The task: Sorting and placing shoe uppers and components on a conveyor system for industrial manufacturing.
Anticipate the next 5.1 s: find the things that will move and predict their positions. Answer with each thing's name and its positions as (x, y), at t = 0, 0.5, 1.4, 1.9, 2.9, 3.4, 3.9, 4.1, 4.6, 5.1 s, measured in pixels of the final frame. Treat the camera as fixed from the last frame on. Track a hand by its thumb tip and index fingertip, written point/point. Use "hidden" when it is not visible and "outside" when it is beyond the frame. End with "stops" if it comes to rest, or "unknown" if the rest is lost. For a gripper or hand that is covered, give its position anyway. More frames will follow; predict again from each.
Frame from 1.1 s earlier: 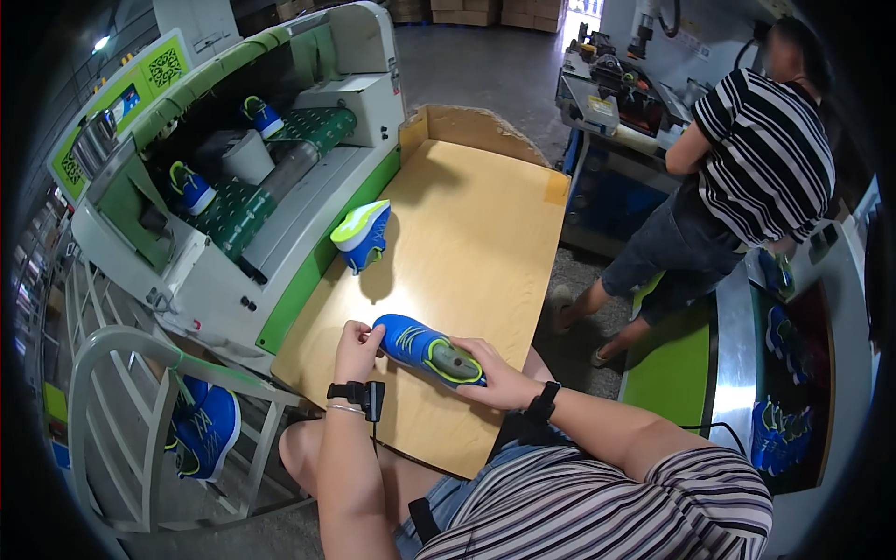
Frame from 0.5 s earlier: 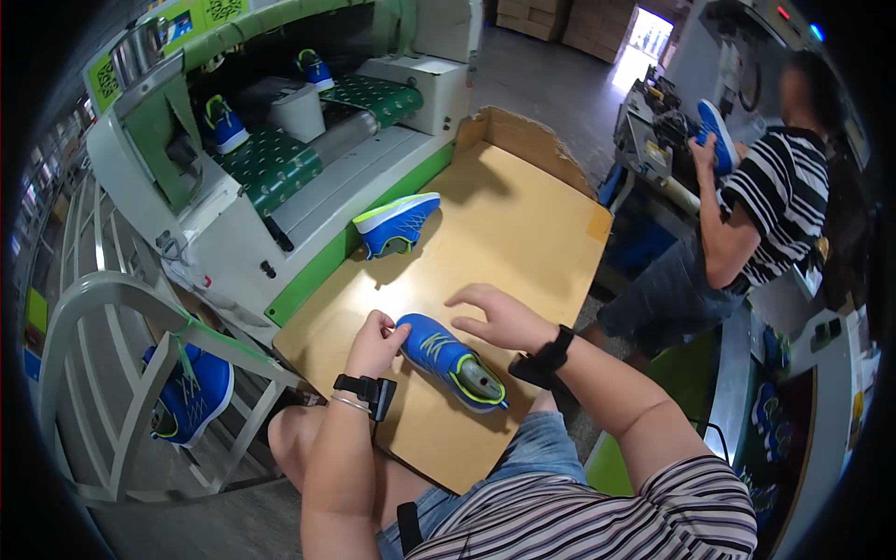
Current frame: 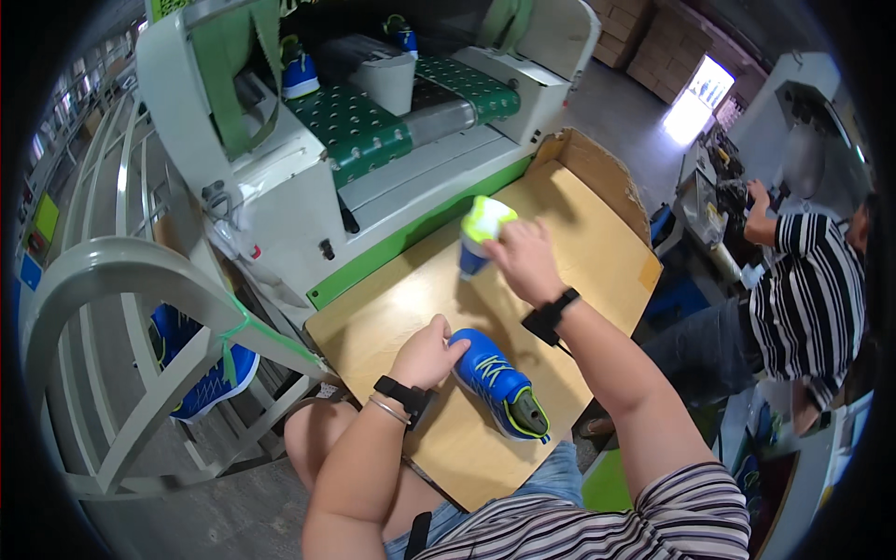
blue sneaker with lime trim: (497, 384) (496, 382) (498, 402) (487, 415) stops
blue sneaker with lime trim: (483, 235) (527, 252) (522, 361) (524, 383) stops
blue sneaker with lime trim: hidden hidden (546, 223) (546, 223) (559, 350) (584, 353) (579, 352) stops
left hand: (465, 345)/(444, 339) (464, 343)/(444, 338) (462, 356)/(448, 350) (460, 354)/(445, 355) (477, 368)/(474, 339) (465, 368)/(465, 333) unknown
right hand: (487, 247)/(503, 239) (510, 294)/(543, 242) (543, 404)/(545, 359) (524, 310)/(525, 293) (579, 397)/(604, 352) (552, 372)/(570, 339) (551, 372)/(569, 339) (551, 372)/(570, 339) (551, 372)/(569, 340) (556, 374)/(576, 339)

